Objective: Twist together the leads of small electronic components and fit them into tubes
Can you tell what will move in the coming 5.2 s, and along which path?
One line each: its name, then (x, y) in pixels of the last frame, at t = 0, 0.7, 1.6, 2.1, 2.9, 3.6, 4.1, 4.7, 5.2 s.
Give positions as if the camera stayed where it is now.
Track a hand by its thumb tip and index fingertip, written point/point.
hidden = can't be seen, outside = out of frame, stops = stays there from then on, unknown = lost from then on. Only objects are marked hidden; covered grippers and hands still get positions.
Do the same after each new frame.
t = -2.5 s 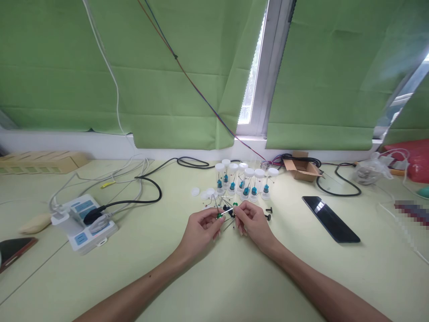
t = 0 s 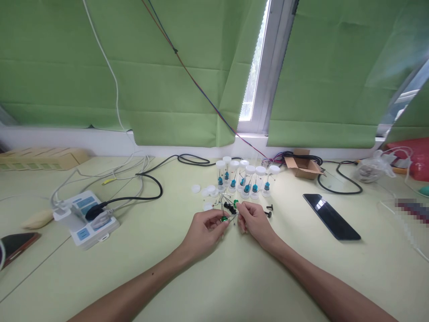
left hand: (230, 221)/(231, 221) (230, 219)/(230, 219) (228, 216)/(228, 216) (228, 216)/(228, 215) (226, 214)/(229, 213) (227, 214)/(230, 216) (227, 214)/(231, 216) (227, 214)/(229, 218) (227, 213)/(229, 212)
right hand: (236, 202)/(242, 219) (237, 201)/(240, 220) (235, 205)/(237, 212) (235, 204)/(240, 215) (235, 205)/(245, 218) (235, 207)/(245, 222) (235, 206)/(245, 222) (235, 206)/(244, 222) (235, 205)/(241, 221)

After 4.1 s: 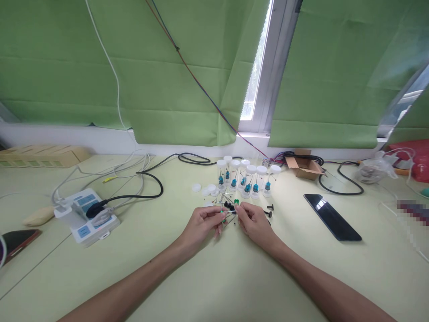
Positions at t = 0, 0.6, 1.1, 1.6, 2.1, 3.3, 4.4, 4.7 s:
right hand: (235, 206)/(245, 222) (236, 205)/(245, 221) (235, 205)/(242, 220) (235, 205)/(237, 219) (235, 205)/(238, 218) (238, 202)/(240, 213) (233, 218)/(234, 223) (232, 219)/(233, 223)

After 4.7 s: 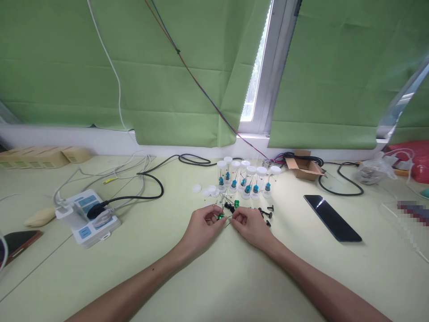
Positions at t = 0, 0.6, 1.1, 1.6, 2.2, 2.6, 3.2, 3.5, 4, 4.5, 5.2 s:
small green circuit board with wire leads: (221, 216) (222, 221) (222, 220) (223, 220) (226, 221) (225, 223) (224, 226) (223, 223) (226, 224) stops
left hand: (227, 218)/(225, 218) (228, 222)/(224, 224) (228, 222)/(226, 222) (229, 221)/(225, 215) (231, 224)/(229, 216) (229, 226)/(227, 205) (229, 226)/(229, 211) (229, 226)/(229, 214) (230, 223)/(227, 218) stops
right hand: (233, 220)/(233, 224) (233, 221)/(233, 225) (233, 221)/(232, 224) (231, 214)/(230, 218) (231, 213)/(232, 221) (228, 219)/(227, 227) (235, 213)/(231, 218) (248, 198)/(245, 202) (258, 201)/(255, 202) (258, 203)/(256, 209) (256, 203)/(253, 208)

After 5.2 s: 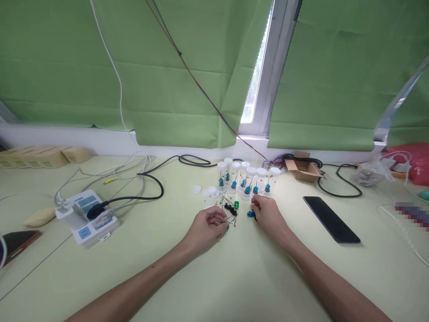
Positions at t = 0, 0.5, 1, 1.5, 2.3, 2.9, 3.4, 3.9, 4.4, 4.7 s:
small green circuit board with wire leads: (227, 226) (227, 223) (223, 216) (222, 214) (221, 214) (220, 213) (221, 214) (221, 213) (223, 213) (224, 212)
small black plastic component: hidden (247, 204) (235, 209) (231, 212) stops
left hand: (231, 224)/(227, 221) (229, 219)/(225, 217) (223, 211)/(220, 208) (221, 209)/(219, 207) (220, 209)/(218, 207) (220, 209)/(217, 207) (220, 208)/(217, 207) (220, 208)/(217, 207) (223, 209)/(220, 206) (223, 209)/(219, 202)
right hand: (256, 204)/(253, 209) (250, 201)/(246, 204) (237, 207)/(238, 206) (235, 213)/(235, 205) (234, 216)/(234, 208) (233, 216)/(233, 209) (231, 214)/(231, 211) stops

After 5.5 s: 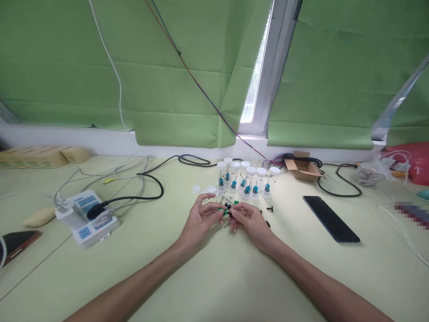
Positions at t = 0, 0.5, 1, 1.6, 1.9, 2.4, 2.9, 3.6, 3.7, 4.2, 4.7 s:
left hand: (224, 211)/(215, 197) (226, 212)/(216, 198) (225, 210)/(216, 199) (222, 205)/(223, 213) (223, 206)/(223, 215) (223, 207)/(224, 214) (222, 207)/(223, 212) (223, 208)/(223, 213) stops
right hand: (232, 210)/(231, 213) (233, 207)/(231, 214) (230, 212)/(231, 213) (227, 216)/(231, 214) (227, 215)/(229, 216) (230, 207)/(231, 224) (228, 213)/(231, 218) (229, 210)/(229, 218) (226, 216)/(230, 215) (227, 215)/(230, 221) (230, 210)/(231, 226)

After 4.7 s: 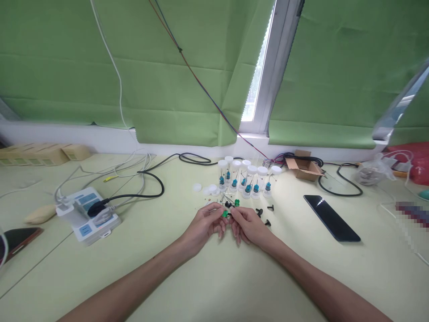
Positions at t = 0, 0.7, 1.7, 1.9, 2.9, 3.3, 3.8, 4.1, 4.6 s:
right hand: (230, 208)/(231, 225) (228, 214)/(231, 212) (229, 212)/(231, 210) stops

